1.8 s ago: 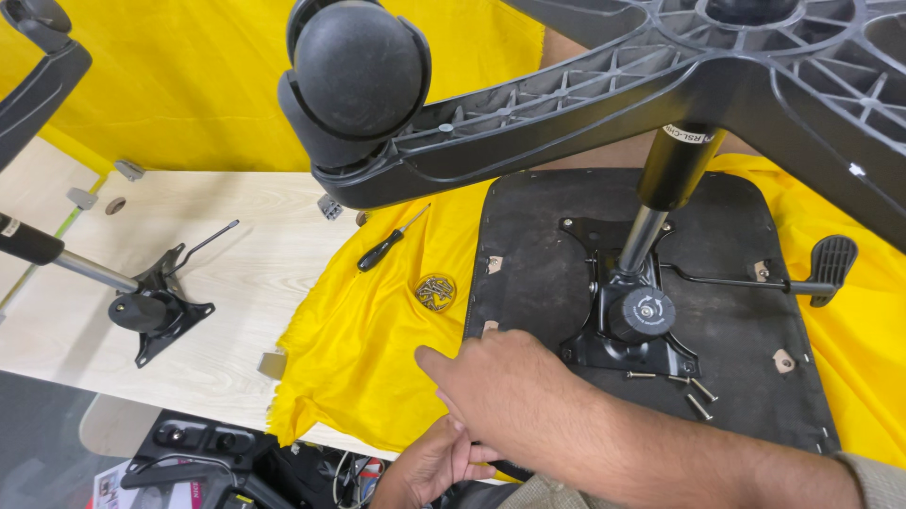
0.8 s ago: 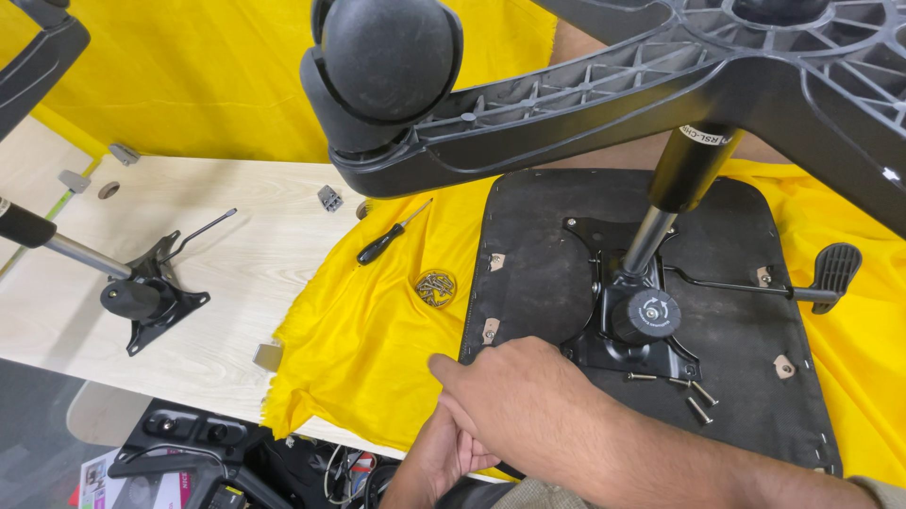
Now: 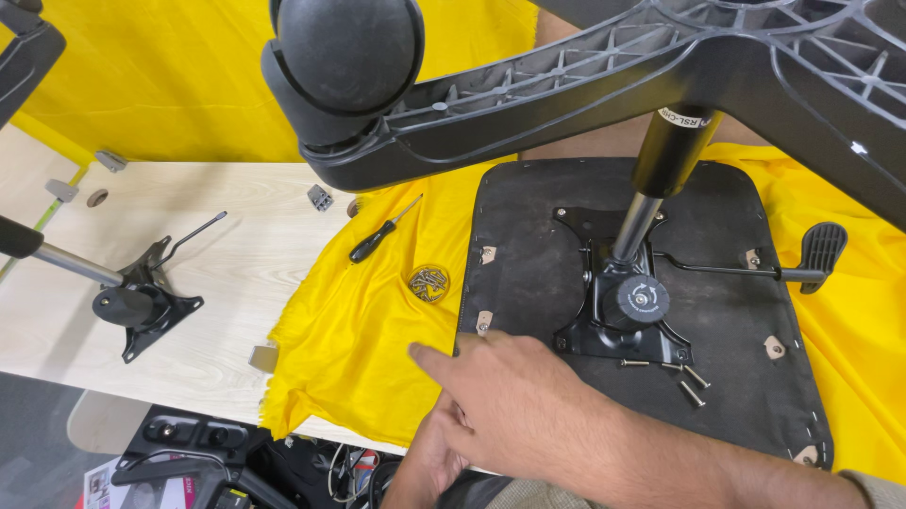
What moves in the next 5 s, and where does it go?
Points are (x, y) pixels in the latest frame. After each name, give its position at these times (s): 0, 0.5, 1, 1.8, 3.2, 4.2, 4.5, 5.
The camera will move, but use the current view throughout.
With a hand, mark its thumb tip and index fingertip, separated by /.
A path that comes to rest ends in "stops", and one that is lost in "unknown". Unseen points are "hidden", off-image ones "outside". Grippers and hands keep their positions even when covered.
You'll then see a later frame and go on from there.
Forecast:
left hand: (462, 380)/(490, 374) (473, 391)/(494, 375) (460, 370)/(499, 383) (458, 379)/(495, 393) (451, 368)/(495, 375) (450, 365)/(498, 375) (450, 363)/(497, 368) (459, 362)/(492, 363)
right hand: (450, 417)/(428, 357) (455, 437)/(415, 394) (463, 438)/(430, 388) (438, 406)/(466, 385) (478, 435)/(449, 395) (468, 435)/(450, 400) (469, 437)/(447, 400) (472, 429)/(439, 380)

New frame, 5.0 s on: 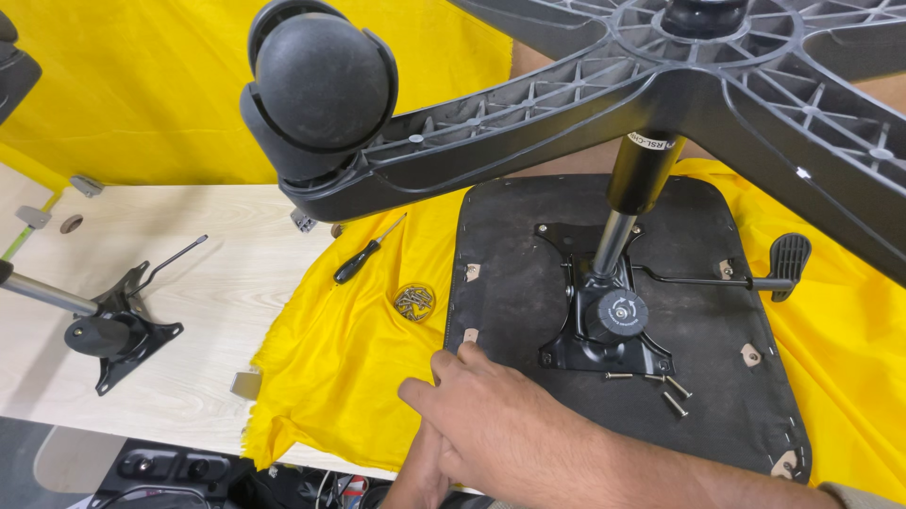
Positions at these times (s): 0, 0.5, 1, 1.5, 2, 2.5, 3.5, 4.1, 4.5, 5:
large black-handled screwdriver: hidden (411, 415) (410, 420) (409, 425) hidden hidden (443, 407) (446, 402) (428, 405) (430, 408)
left hand: (444, 379)/(478, 379) (452, 389)/(484, 392) (462, 402)/(490, 405) (469, 419)/(479, 395) (452, 393)/(482, 403) (435, 388)/(485, 413) (426, 388)/(486, 412) (426, 387)/(490, 412) (426, 385)/(488, 404) (468, 401)/(492, 406)
right hand: (456, 448)/(422, 400) (405, 447)/(388, 384) (414, 427)/(405, 377) (415, 457)/(414, 423) (432, 437)/(432, 406) (432, 408)/(412, 356) (442, 398)/(428, 360) (443, 393)/(431, 355) (437, 427)/(418, 375) (418, 437)/(413, 378)

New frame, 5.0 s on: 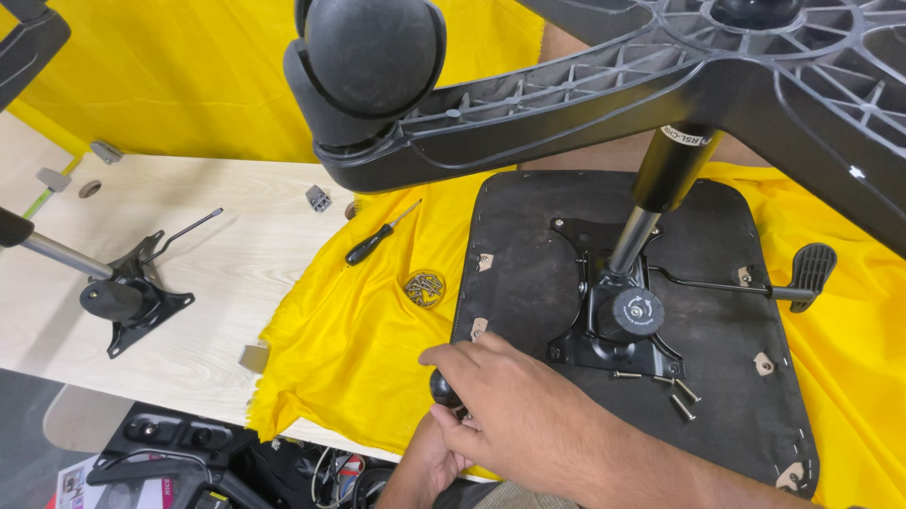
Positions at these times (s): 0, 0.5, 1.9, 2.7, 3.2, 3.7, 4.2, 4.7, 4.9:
large black-handled screwdriver: (446, 389) (456, 394) (479, 386) (478, 389) (474, 393) (471, 366) (458, 389) (452, 394) (455, 404)
left hand: (473, 391)/(497, 399) (478, 390)/(494, 401) (458, 386)/(478, 406) (452, 383)/(476, 407) (457, 385)/(474, 405) (457, 382)/(481, 410) (464, 393)/(492, 402) (475, 393)/(497, 407) (482, 403)/(497, 397)
right hand: (432, 416)/(430, 358) (440, 418)/(450, 386) (491, 408)/(472, 370) (491, 413)/(474, 386) (475, 423)/(470, 395) (452, 384)/(459, 333) (476, 410)/(466, 377) (457, 414)/(439, 363) (460, 427)/(449, 388)

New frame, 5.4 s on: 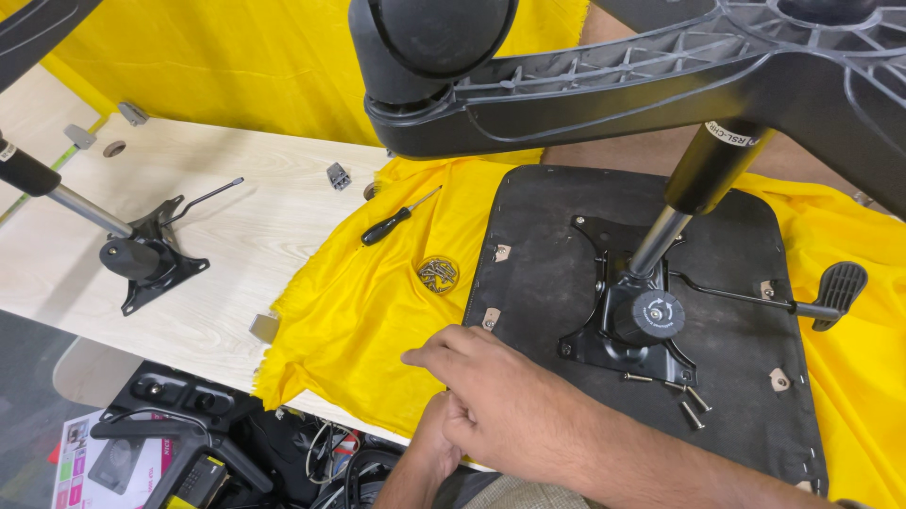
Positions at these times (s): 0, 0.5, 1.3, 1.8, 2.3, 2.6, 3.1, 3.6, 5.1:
left hand: (483, 381)/(505, 379) (483, 374)/(506, 377) (477, 372)/(502, 392) (477, 374)/(500, 392) (462, 375)/(493, 393) (476, 382)/(494, 386) (471, 380)/(494, 380) (470, 381)/(494, 387) (469, 378)/(486, 380)
right hand: (449, 406)/(406, 356) (461, 409)/(424, 352) (440, 394)/(428, 350) (439, 392)/(423, 355) (458, 367)/(458, 336) (454, 403)/(406, 345) (458, 418)/(408, 347) (460, 413)/(412, 348) (437, 411)/(437, 354)

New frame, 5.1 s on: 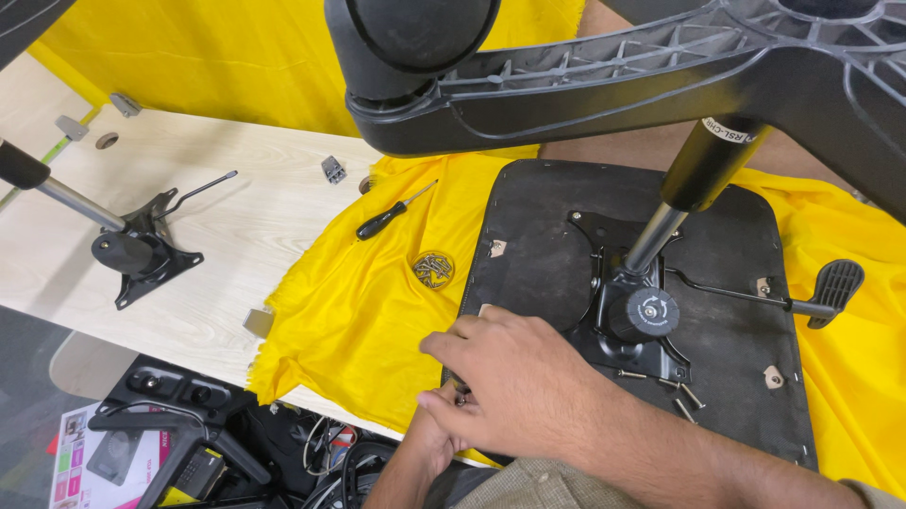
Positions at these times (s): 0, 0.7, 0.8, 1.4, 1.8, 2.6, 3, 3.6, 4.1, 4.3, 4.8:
left hand: (468, 373)/(486, 376) (464, 371)/(493, 389) (469, 370)/(494, 384) (462, 367)/(493, 389) (428, 359)/(491, 393) (420, 355)/(491, 393) (421, 356)/(490, 379) (422, 352)/(500, 389) (424, 361)/(489, 388) (424, 357)/(481, 391) (438, 354)/(500, 388)
right hand: (434, 408)/(435, 351) (463, 388)/(434, 327) (455, 385)/(413, 328) (461, 393)/(422, 338) (461, 364)/(453, 325) (456, 369)/(440, 318) (441, 399)/(459, 383) (450, 374)/(435, 320) (438, 389)/(470, 369) (481, 408)/(468, 370) (487, 394)/(484, 355)

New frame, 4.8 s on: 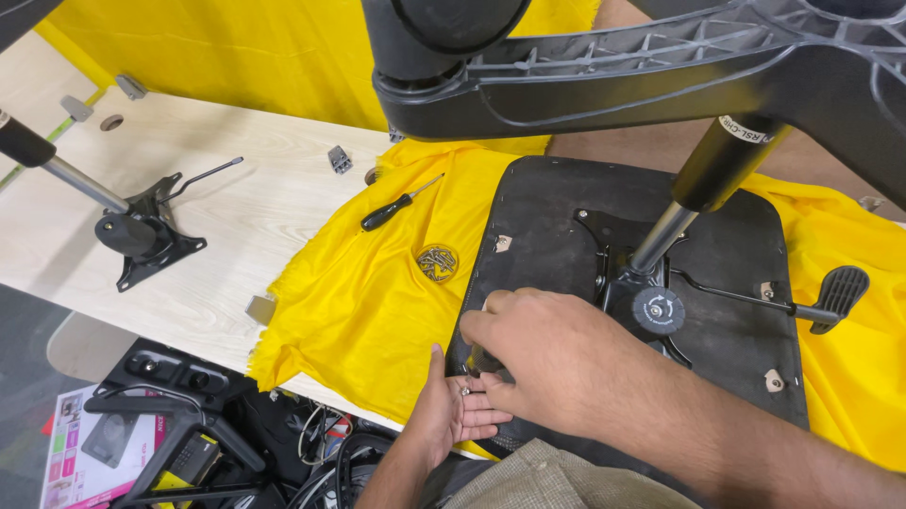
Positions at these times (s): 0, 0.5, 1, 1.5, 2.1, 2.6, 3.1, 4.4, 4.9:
large black-handled screwdriver: (478, 359) (523, 335) (564, 321) (564, 340) (563, 349) (549, 352) (531, 317) (531, 287) (533, 285)
silver screw: (464, 392) (452, 378) hidden hidden (425, 305) hidden hidden (406, 331) (406, 331)
left hand: (437, 350)/(498, 386) (452, 371)/(476, 371) (451, 361)/(477, 360) (426, 321)/(432, 312) (424, 308)/(426, 291) (421, 307)/(412, 289) (453, 325)/(448, 305) (485, 311)/(483, 296) (495, 314)/(490, 297)
right hand: (491, 386)/(488, 348) (517, 334)/(531, 312) (584, 308)/(589, 295) (575, 342)/(589, 324) (573, 358)/(590, 339) (538, 372)/(563, 340) (533, 329)/(554, 301) (535, 295)/(553, 269) (538, 285)/(555, 263)

